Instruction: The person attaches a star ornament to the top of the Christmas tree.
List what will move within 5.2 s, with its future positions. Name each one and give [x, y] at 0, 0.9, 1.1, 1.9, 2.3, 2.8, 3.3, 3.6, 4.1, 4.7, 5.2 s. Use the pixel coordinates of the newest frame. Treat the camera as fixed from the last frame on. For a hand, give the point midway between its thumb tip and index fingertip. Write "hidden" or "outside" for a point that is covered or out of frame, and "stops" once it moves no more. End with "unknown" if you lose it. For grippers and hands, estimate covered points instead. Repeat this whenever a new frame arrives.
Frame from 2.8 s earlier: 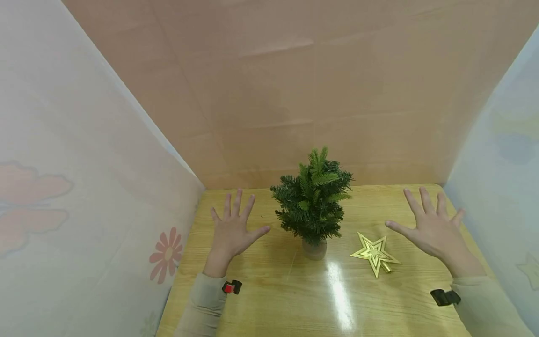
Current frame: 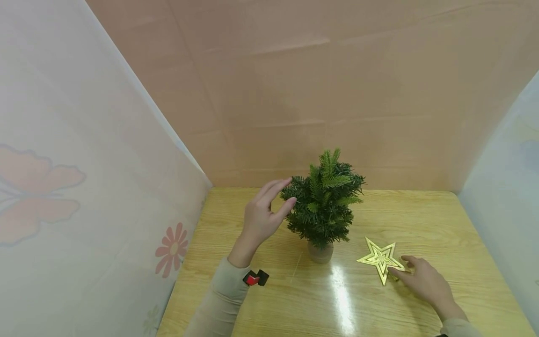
gold star ornament: [381, 258] [381, 258] [380, 259] [382, 259] [380, 262] [380, 262] [381, 255] [386, 248] [387, 241] [389, 229] [391, 219]
right hand: [403, 266] [401, 269] [400, 270] [400, 273] [402, 275] [403, 275] [405, 268] [408, 263] [411, 258] [414, 247] [414, 239]

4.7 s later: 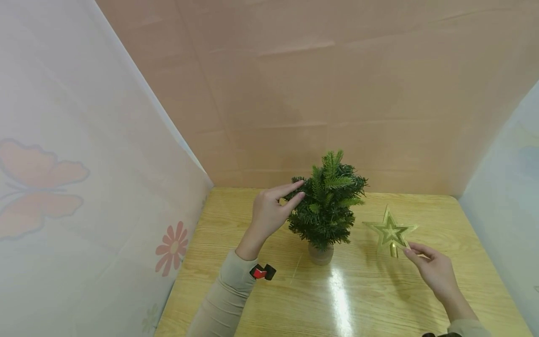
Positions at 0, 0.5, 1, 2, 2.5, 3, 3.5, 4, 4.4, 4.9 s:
gold star ornament: [390, 231] [392, 222] [394, 216] [401, 203] [403, 198] [405, 194] [404, 190] [405, 187] [405, 181] [405, 180]
right hand: [415, 250] [415, 242] [415, 236] [421, 225] [422, 219] [423, 217] [423, 213] [424, 209] [424, 205] [425, 204]

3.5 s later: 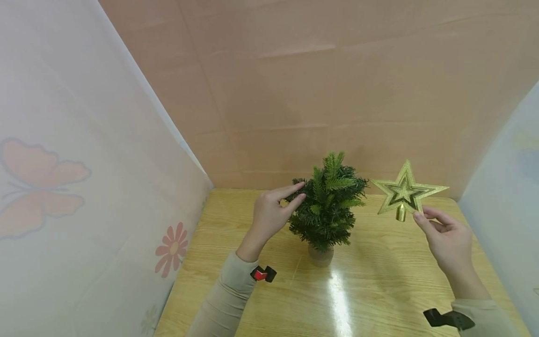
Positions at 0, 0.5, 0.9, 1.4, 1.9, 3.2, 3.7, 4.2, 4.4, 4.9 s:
gold star ornament: [404, 192] [405, 188] [405, 183] [406, 182] [407, 179] [407, 170] [406, 167] [406, 164] [404, 163] [402, 160]
right hand: [423, 214] [424, 211] [424, 207] [425, 206] [427, 203] [427, 194] [426, 191] [425, 188] [424, 187] [421, 184]

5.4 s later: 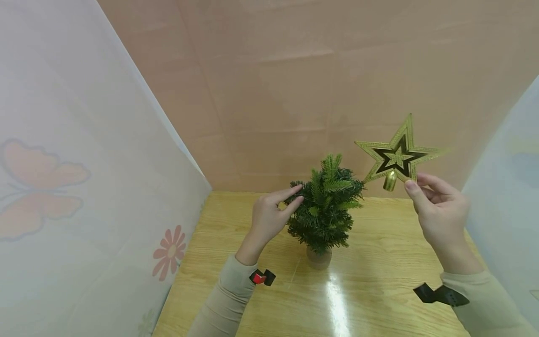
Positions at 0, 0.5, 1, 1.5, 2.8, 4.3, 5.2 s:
gold star ornament: [398, 157] [398, 152] [395, 148] [395, 146] [381, 134] [358, 120] [357, 120]
right hand: [416, 182] [415, 178] [412, 173] [412, 171] [399, 160] [376, 145] [375, 144]

